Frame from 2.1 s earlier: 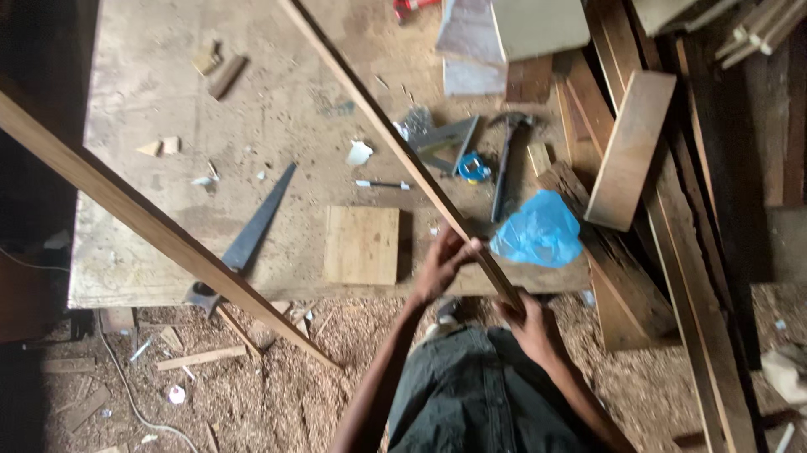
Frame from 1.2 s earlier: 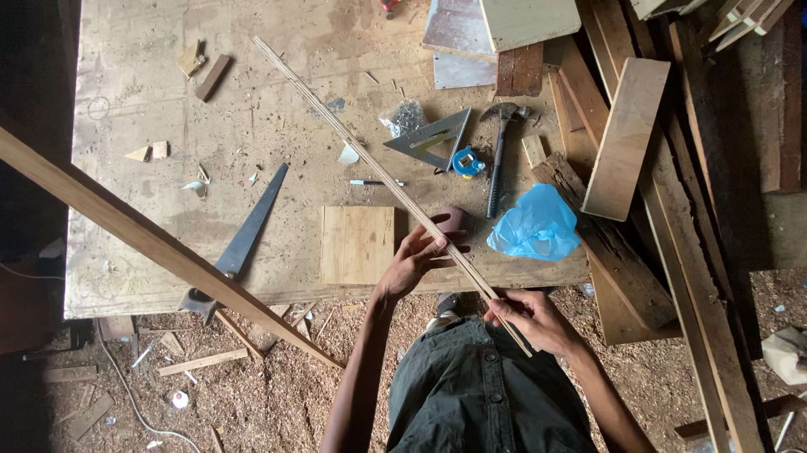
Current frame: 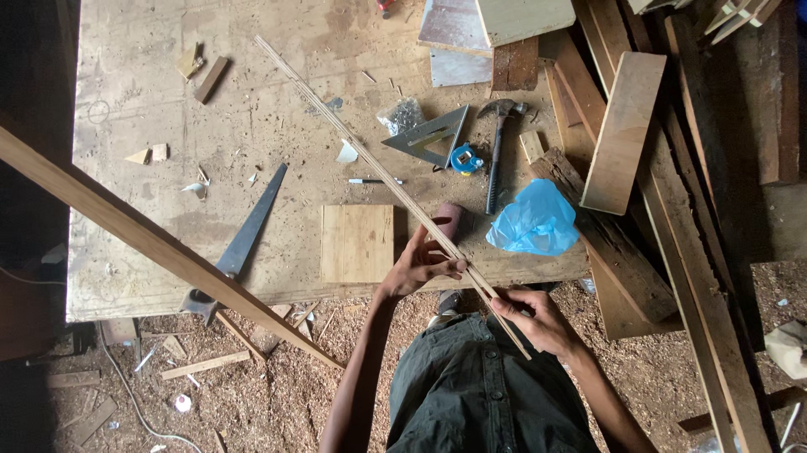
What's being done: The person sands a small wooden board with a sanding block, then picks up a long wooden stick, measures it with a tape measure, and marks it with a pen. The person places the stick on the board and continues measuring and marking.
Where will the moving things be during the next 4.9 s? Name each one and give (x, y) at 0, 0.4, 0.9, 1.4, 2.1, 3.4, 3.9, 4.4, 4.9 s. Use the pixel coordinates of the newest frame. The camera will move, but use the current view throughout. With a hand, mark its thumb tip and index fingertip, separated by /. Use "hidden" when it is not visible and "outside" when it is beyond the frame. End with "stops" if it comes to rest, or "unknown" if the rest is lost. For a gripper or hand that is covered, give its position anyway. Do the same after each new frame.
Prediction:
long thin split wooden strip: (393, 189) (390, 185) (390, 185) (398, 180) (417, 199) (412, 202) (408, 192) (404, 98) (699, 143)
left hand: (452, 265)/(446, 219) (451, 269)/(446, 220) (453, 259)/(436, 212) (456, 248)/(433, 224) (451, 239)/(434, 222) (463, 269)/(463, 250) (447, 266)/(448, 247) (511, 272)/(507, 234) (644, 305)/(664, 266)
right hand: (497, 303)/(493, 315) (493, 306)/(490, 314) (504, 295)/(494, 314) (488, 303)/(480, 305) (504, 289)/(483, 303) (516, 292)/(488, 309) (491, 304)/(483, 307) (506, 313)/(521, 310) (611, 320)/(602, 336)

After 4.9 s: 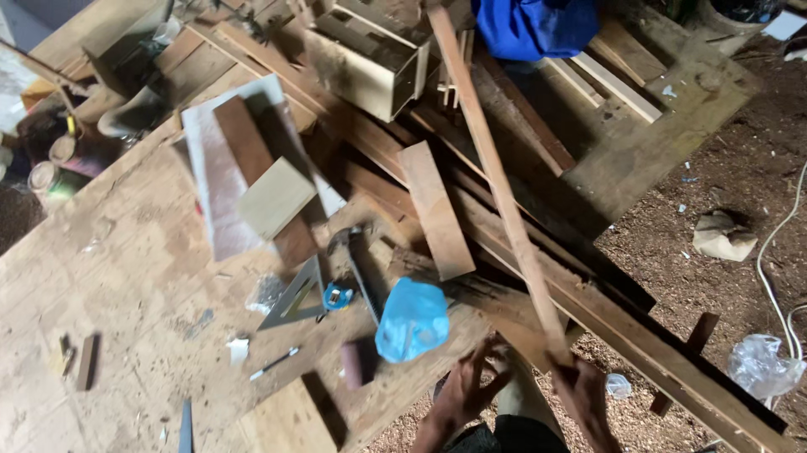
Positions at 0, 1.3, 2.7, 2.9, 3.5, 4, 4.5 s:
long thin split wooden strip: (497, 182) (501, 116) stops
shorter flat wooden stick: (612, 83) (612, 83) (494, 192) (447, 205) (283, 312) (198, 379) (207, 402)
left hand: (515, 375)/(501, 336) (514, 232)/(510, 230) (496, 272)/(495, 258) (457, 291)/(462, 279) (310, 422)/(335, 400) outside/(259, 446) (240, 445)/(263, 432)
right hand: (548, 358)/(553, 375) (604, 142)/(627, 121) (490, 338)/(507, 330) (454, 350)/(464, 341) (364, 439)/(382, 452) outside outside

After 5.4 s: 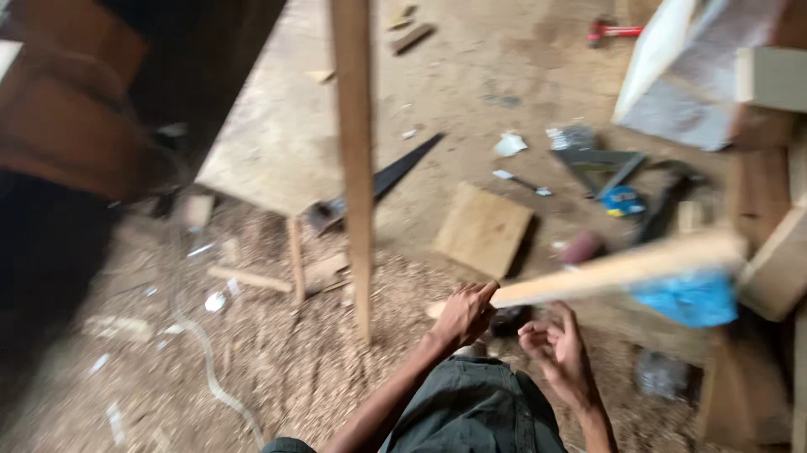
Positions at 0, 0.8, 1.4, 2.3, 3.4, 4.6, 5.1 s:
shorter flat wooden stick: (593, 276) (409, 354) (279, 311) (239, 199) (331, 261) (622, 278) (625, 221)
left hand: (493, 307)/(492, 291) (369, 395)/(368, 380) (264, 345)/(257, 350) (216, 237)/(223, 257) (306, 262)/(311, 259) (500, 207)/(498, 197) (518, 178)/(515, 179)
right hand: (525, 335)/(544, 296) (390, 365)/(383, 359) (276, 304)/(294, 311) (355, 163)/(351, 184) (366, 263)/(370, 266) (696, 325)/(680, 332) (702, 250)/(688, 258)

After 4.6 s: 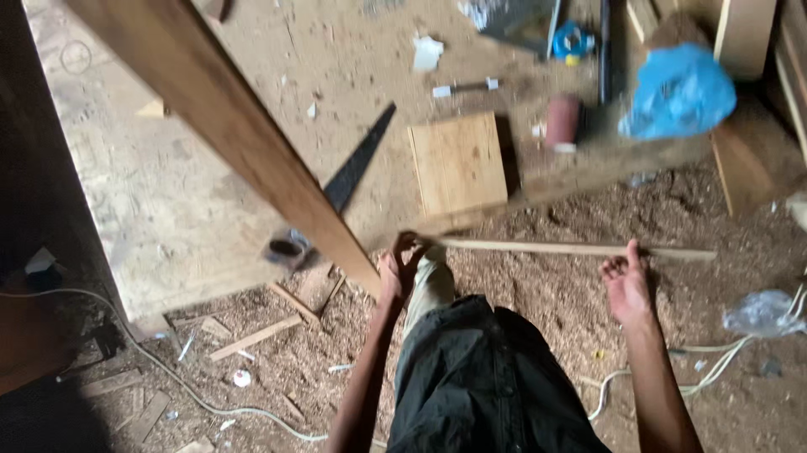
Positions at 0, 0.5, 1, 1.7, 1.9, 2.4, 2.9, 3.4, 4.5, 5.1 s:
shorter flat wooden stick: (561, 249) (522, 111) (533, 108) (540, 101) (539, 105) (538, 103) (542, 108) (542, 105) (542, 117) (547, 108)
left hand: (424, 250)/(416, 238) (422, 205)/(418, 204) stops
right hand: (633, 246)/(623, 255) (605, 170)/(597, 178) (603, 183)/(599, 192) (604, 185)/(600, 193) (601, 187)/(598, 194) (599, 182)/(594, 192) (598, 184)/(594, 192) (601, 182)/(599, 188) (602, 186)/(599, 194) (601, 179)/(598, 186)

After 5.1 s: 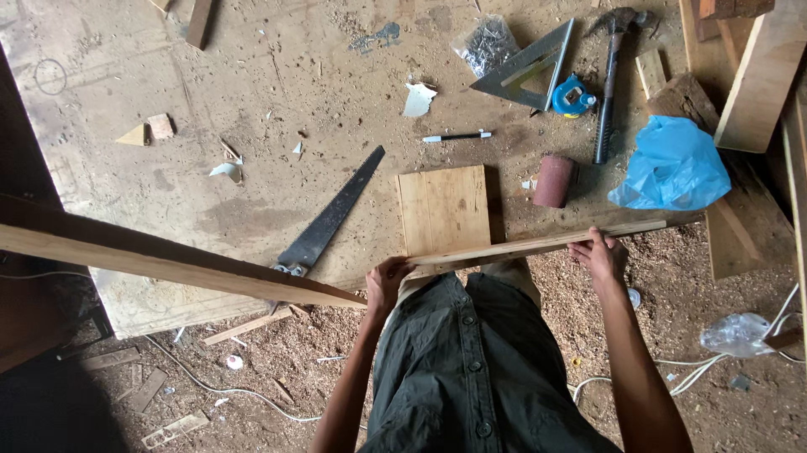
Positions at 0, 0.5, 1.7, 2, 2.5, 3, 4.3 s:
shorter flat wooden stick: (537, 244) (538, 244) (537, 197) (537, 189) stops
blue and yellow tape measure: (572, 97) (572, 97) (572, 97) (572, 97) (560, 100) (535, 167) (478, 242)
left hand: (411, 264)/(407, 258) (410, 261)/(407, 255) (468, 189)/(459, 181) (466, 208)/(455, 200) (473, 177)/(460, 151) (488, 169)/(485, 160) (460, 262)/(453, 250)
right hand: (595, 229)/(592, 233) (593, 232)/(588, 236) (592, 229)/(573, 241) (578, 178)/(580, 189) (555, 113)/(572, 74) (567, 151)/(539, 157) (478, 243)/(482, 218)

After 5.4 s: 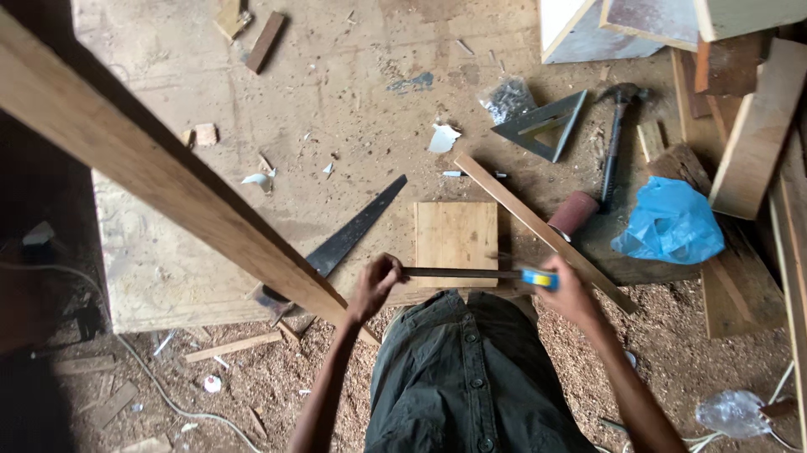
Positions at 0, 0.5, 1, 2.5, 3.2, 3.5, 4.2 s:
blue and yellow tape measure: (540, 278) (527, 283) (523, 276) (512, 279) (507, 279) stops
left hand: (401, 269)/(401, 272) (407, 270)/(406, 271) (411, 276)/(410, 273) stops
right hand: (534, 286)/(541, 274) (508, 293)/(521, 275) (510, 280)/(517, 272) (500, 279)/(510, 273) (495, 279)/(504, 275) stops

